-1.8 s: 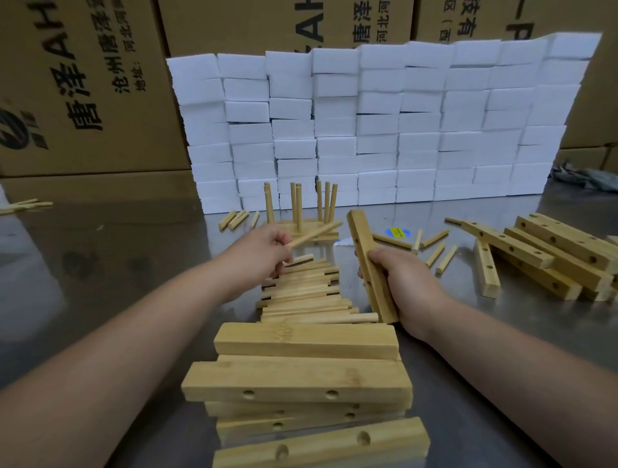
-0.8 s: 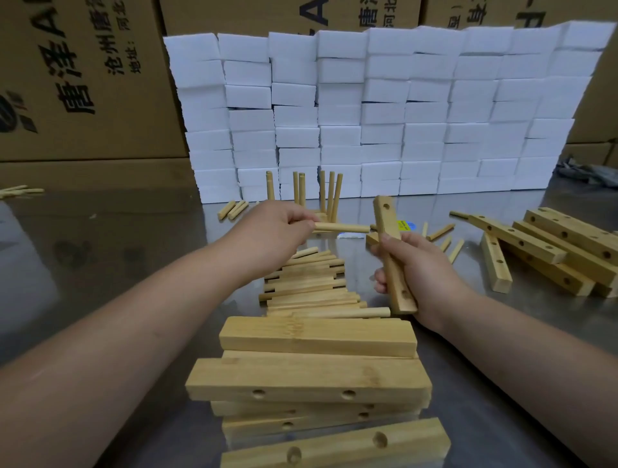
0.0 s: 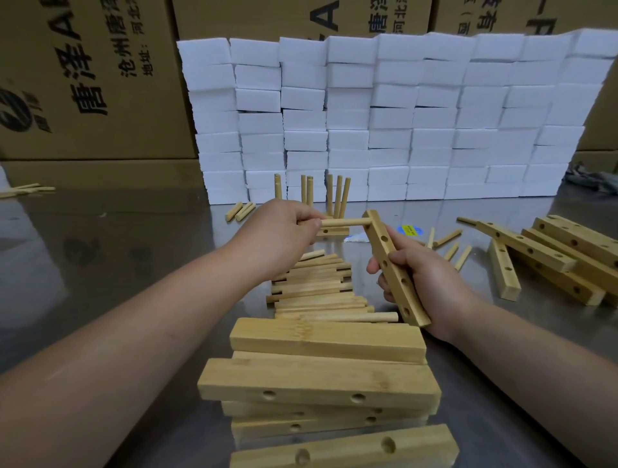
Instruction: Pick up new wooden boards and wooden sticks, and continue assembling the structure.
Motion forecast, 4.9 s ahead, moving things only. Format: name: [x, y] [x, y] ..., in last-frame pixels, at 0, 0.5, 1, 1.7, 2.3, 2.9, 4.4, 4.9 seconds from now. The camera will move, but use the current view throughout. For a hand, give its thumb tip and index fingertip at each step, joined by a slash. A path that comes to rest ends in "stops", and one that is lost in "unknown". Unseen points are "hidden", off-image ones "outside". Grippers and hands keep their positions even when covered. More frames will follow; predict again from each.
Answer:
round wooden stick: [338, 223] [336, 227] [337, 231] [330, 234] [335, 231] [329, 237] [325, 213] [321, 217]
left hand: [317, 212]/[333, 213] [320, 219]/[336, 216] [320, 222]/[336, 219] [326, 227]/[307, 246] [325, 224]/[331, 252] [322, 223]/[330, 254] [324, 206]/[339, 206] [337, 215]/[342, 208]
right hand: [386, 255]/[365, 220] [382, 240]/[366, 221] [380, 241]/[363, 222] [370, 242]/[351, 221] [374, 233]/[351, 210] [368, 241]/[348, 213] [374, 234]/[356, 218] [371, 240]/[351, 219]

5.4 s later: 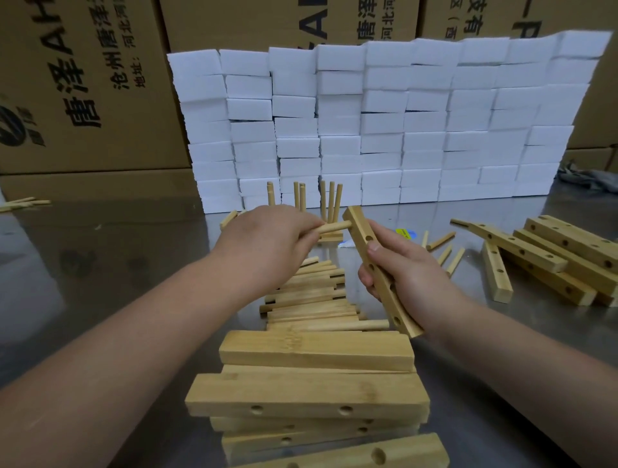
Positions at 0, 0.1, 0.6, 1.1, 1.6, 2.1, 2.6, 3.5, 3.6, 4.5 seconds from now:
wooden board with holes: [381, 271] [379, 273] [380, 268] [380, 267] [399, 269] [399, 272] [394, 269] [399, 260] [399, 260] [389, 261]
round wooden stick: [323, 229] [322, 229] [325, 226] [325, 228] [362, 213] [355, 224] [360, 214] [358, 206] [356, 206] [343, 204]
round wooden stick: [296, 265] [296, 265] [296, 265] [296, 265] [296, 265] [292, 267] [282, 254] [350, 252] stops
left hand: [318, 223]/[326, 225] [318, 222]/[321, 229] [319, 221]/[319, 237] [317, 216]/[331, 231] [268, 251]/[288, 255] [267, 265]/[277, 267] [262, 253]/[269, 256] [323, 241]/[340, 239] [322, 241]/[337, 240] [342, 240]/[346, 252]
right hand: [362, 240]/[346, 213] [360, 241]/[345, 208] [362, 233]/[345, 204] [361, 236]/[344, 200] [399, 239]/[380, 253] [400, 254]/[380, 247] [399, 252]/[378, 245] [400, 242]/[374, 233] [397, 243]/[373, 232] [387, 226]/[364, 240]

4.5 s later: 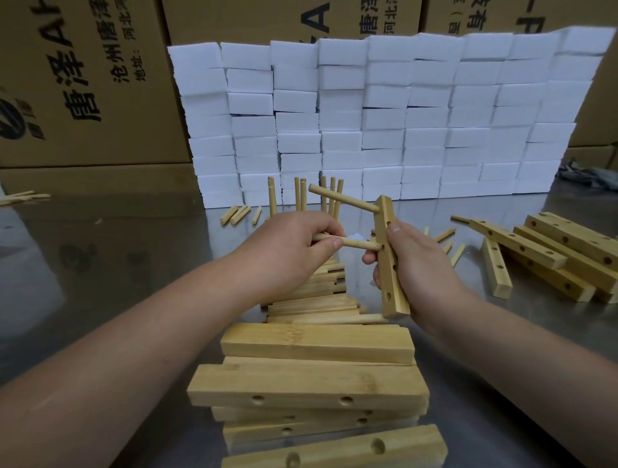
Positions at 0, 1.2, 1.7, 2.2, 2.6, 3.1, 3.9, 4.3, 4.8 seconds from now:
wooden board with holes: [390, 256] [392, 248] [387, 249] [404, 254] [398, 264] stops
round wooden stick: [344, 199] [339, 194] [334, 192] [372, 197] [361, 212] [358, 214] stops
round wooden stick: [349, 242] [350, 244] [349, 244] [364, 229] [357, 245] stops
left hand: [343, 235]/[347, 246] [349, 239]/[349, 253] [346, 227]/[342, 258] [297, 233]/[300, 252] [303, 272]/[300, 263] [289, 246]/[287, 268] [283, 249]/[293, 262] [274, 258]/[288, 254] [281, 262]/[285, 260]
right hand: [388, 221]/[365, 235] [385, 212]/[366, 215] [379, 212]/[360, 220] [409, 224]/[391, 231] [401, 235]/[381, 241] [397, 234]/[378, 239] stops

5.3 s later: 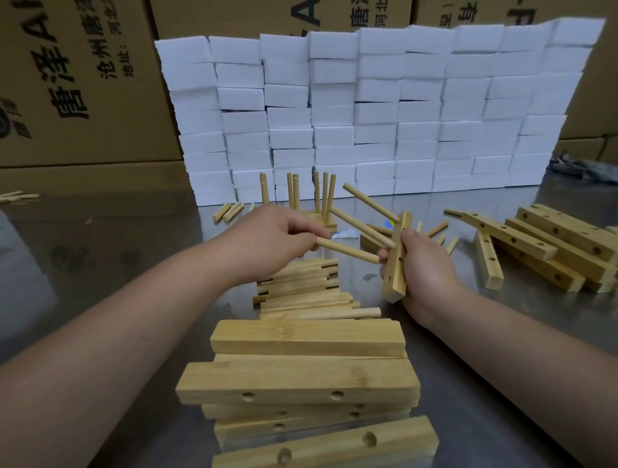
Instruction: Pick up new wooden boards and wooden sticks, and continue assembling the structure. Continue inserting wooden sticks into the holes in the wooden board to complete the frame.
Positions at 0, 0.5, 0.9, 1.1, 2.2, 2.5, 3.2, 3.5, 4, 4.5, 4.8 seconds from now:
wooden board with holes: [397, 256] [399, 248] [401, 240] [401, 238] [397, 231] [392, 227] [363, 220] [295, 224] [300, 240] [296, 235] [296, 234]
round wooden stick: [371, 203] [372, 192] [369, 180] [366, 178] [369, 165] [382, 162] [387, 151] [323, 177] [332, 207] [332, 199] [325, 202]
round wooden stick: [362, 227] [362, 216] [362, 210] [359, 210] [353, 207] [359, 190] [340, 176] [286, 189] [298, 208] [293, 201] [294, 205]
round wooden stick: [346, 249] [353, 259] [361, 256] [363, 260] [347, 257] [331, 219] [294, 197] [248, 199] [266, 211] stops
left hand: [319, 228]/[338, 233] [346, 252]/[356, 255] [353, 249]/[369, 252] [360, 256]/[374, 260] [357, 225]/[344, 253] [326, 192]/[318, 217] [322, 241]/[317, 248] [263, 235]/[261, 239] [271, 239]/[264, 231] [265, 234]/[257, 226] [271, 233]/[260, 231]
right hand: [404, 229]/[387, 233] [406, 220]/[392, 224] [406, 212]/[389, 215] [407, 209]/[391, 214] [409, 201]/[384, 214] [400, 199]/[385, 208] [376, 209]/[368, 207] [361, 233]/[358, 227] [359, 236]/[349, 239] [355, 241]/[342, 248] [353, 242]/[340, 251]

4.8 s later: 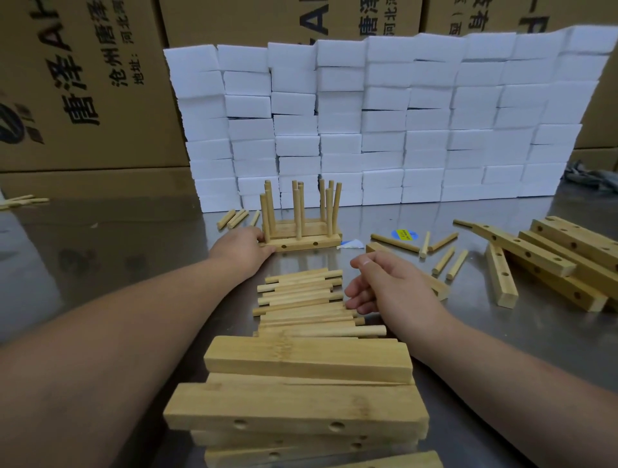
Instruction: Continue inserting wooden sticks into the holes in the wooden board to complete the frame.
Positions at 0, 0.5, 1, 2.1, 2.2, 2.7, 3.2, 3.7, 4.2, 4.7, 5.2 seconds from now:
wooden board with holes: [308, 358] [308, 358] [308, 358] [308, 358] [308, 358] [308, 358] [291, 373] [299, 346] [382, 239] [397, 262] [382, 271]
wooden board with holes: [295, 409] [295, 409] [295, 409] [295, 409] [295, 409] [295, 409] [295, 407] [298, 387] [298, 379] stops
round wooden stick: hidden hidden hidden [300, 275] [300, 275] [298, 271] [287, 273] [286, 276] [280, 276] [297, 237] [326, 234]
left hand: [274, 242]/[263, 239] [279, 240]/[270, 240] [282, 236]/[270, 236] [264, 269]/[283, 275] [265, 269]/[285, 278] [269, 270]/[281, 278] [272, 274]/[282, 265] [276, 275]/[282, 267] [270, 267]/[286, 274] [290, 227]/[302, 229] [325, 230]/[345, 228]
right hand: [358, 254]/[344, 263] [358, 256]/[344, 265] [358, 255]/[344, 265] [356, 260]/[343, 274] [352, 261]/[342, 275] [273, 398]/[248, 327] [267, 425]/[270, 373] [272, 384]/[265, 358] [376, 206]/[363, 232] [385, 232]/[374, 239] [369, 235]/[350, 217]

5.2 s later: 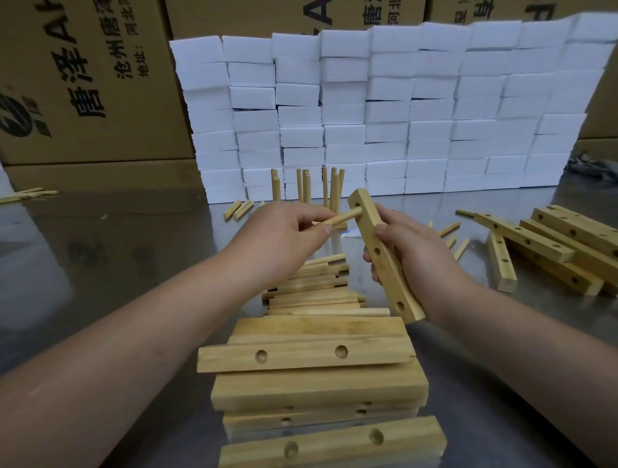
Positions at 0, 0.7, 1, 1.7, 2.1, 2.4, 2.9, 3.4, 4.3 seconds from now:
wooden board with holes: [385, 256] [383, 256] [384, 258] [383, 258] [401, 257] [387, 258] [390, 247] [384, 237] [382, 233]
round wooden stick: [332, 221] [326, 216] [327, 217] [327, 216] [349, 206] [343, 207] [346, 199] [333, 188] [324, 181]
round wooden stick: hidden hidden hidden [306, 269] [306, 269] [306, 268] [300, 257] [341, 231] [344, 228]
round wooden stick: [320, 260] [320, 260] [320, 260] [320, 260] [320, 260] [320, 260] [297, 253] hidden hidden
left hand: [331, 217]/[350, 214] [322, 212]/[325, 215] [323, 213]/[322, 216] [321, 205]/[338, 213] [283, 238]/[296, 242] [290, 266]/[292, 267] [294, 255]/[297, 264] [325, 224]/[345, 220] [337, 219]/[335, 230]
right hand: [373, 222]/[355, 204] [365, 212]/[344, 186] [364, 213]/[344, 188] [363, 213]/[345, 184] [399, 225]/[382, 204] [385, 245]/[369, 226] [390, 231]/[375, 224] [387, 219]/[373, 201] [380, 208]/[354, 198]

